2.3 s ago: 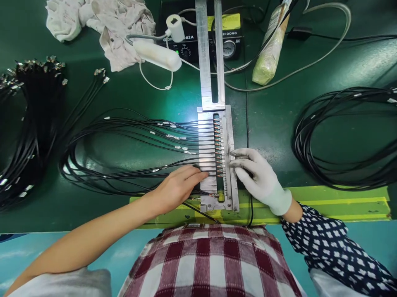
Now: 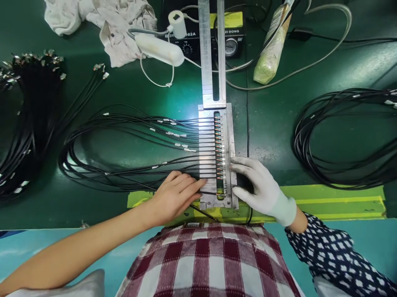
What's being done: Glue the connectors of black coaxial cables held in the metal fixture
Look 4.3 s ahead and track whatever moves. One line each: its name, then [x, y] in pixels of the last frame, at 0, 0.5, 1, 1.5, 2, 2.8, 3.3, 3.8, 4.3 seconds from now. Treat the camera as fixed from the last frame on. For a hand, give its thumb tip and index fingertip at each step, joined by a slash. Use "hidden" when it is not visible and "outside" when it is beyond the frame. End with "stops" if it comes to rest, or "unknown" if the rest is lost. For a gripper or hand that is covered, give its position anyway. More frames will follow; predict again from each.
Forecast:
left hand: [196, 191]/[205, 183] [191, 190]/[204, 184] [193, 187]/[205, 182] [191, 189]/[205, 183] [211, 186]/[223, 182] [188, 197]/[195, 195] [193, 194]/[206, 189] [197, 195]/[209, 191] [186, 194]/[201, 186]

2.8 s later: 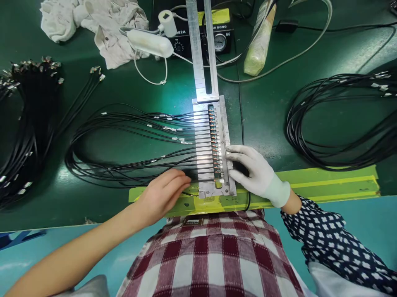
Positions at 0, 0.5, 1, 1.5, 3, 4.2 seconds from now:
looped bunch of black coaxial cables: [129, 148] [129, 148] [130, 148] [129, 149] [133, 147] [136, 144]
left hand: [187, 186]/[193, 184] [192, 183]/[204, 178] [196, 183]/[206, 179] [185, 184]/[199, 176] [196, 192]/[206, 185] [200, 191]/[215, 183]

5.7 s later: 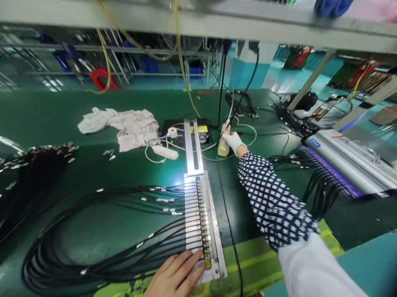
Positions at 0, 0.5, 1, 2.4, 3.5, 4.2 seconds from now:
glue dispenser syringe with green cap: [227, 124] [258, 126] [258, 173] [250, 173] [232, 182] [233, 182]
tape-wrapped dispenser sleeve: [224, 141] [241, 171] [223, 226] [230, 142] stops
left hand: [190, 277]/[201, 264] [204, 229]/[208, 200] [207, 292]/[219, 230] [186, 177]/[191, 174] [185, 188]/[191, 181] [185, 187]/[192, 179]
right hand: [224, 132]/[226, 131] [246, 171]/[242, 156] [262, 172]/[238, 172] [232, 173]/[231, 169] [208, 182]/[208, 179] [209, 182]/[208, 180]

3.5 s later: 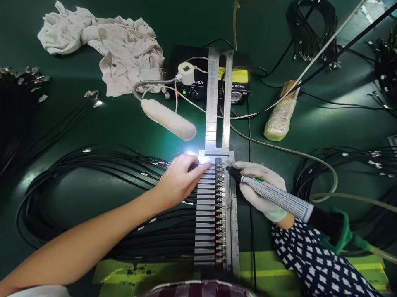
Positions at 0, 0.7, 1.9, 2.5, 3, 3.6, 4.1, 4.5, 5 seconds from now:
glue dispenser syringe with green cap: [292, 204] [291, 203] [290, 200] [296, 210] [294, 207] [294, 207] [308, 222] [295, 214] [297, 217]
right hand: [239, 180]/[241, 177] [240, 180]/[241, 178] [239, 179]/[241, 174] [242, 187]/[245, 181] [240, 185]/[241, 181] [241, 184]/[243, 181] [245, 191]/[249, 185] [241, 190]/[242, 186] [241, 193]/[243, 189]

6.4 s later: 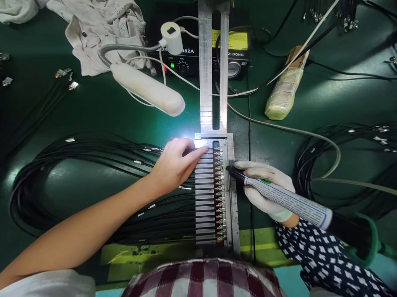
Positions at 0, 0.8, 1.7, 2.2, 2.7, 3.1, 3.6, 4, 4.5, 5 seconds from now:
glue dispenser syringe with green cap: [301, 206] [304, 206] [304, 204] [303, 216] [306, 218] [305, 214] [315, 225] [305, 223] stops
right hand: [243, 185]/[245, 176] [241, 183]/[243, 177] [242, 183]/[246, 174] [240, 189]/[243, 182] [242, 191]/[244, 184] [241, 190]/[244, 183] [248, 194]/[251, 185] [242, 195]/[244, 187] stops

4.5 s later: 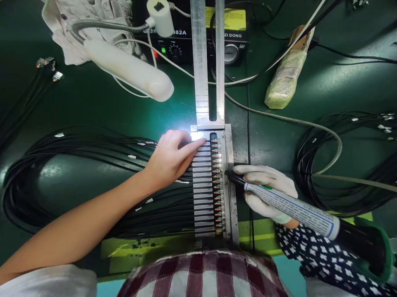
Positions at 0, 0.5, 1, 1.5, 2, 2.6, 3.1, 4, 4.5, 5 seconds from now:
glue dispenser syringe with green cap: [308, 216] [308, 214] [313, 221] [307, 223] [309, 224] [308, 221] [320, 236] [310, 235] stops
right hand: [242, 189]/[243, 181] [242, 189]/[244, 180] [246, 191]/[249, 181] [242, 193]/[243, 185] [243, 195]/[244, 187] [244, 194]/[244, 186] [248, 200]/[250, 191] [243, 202]/[244, 194] stops

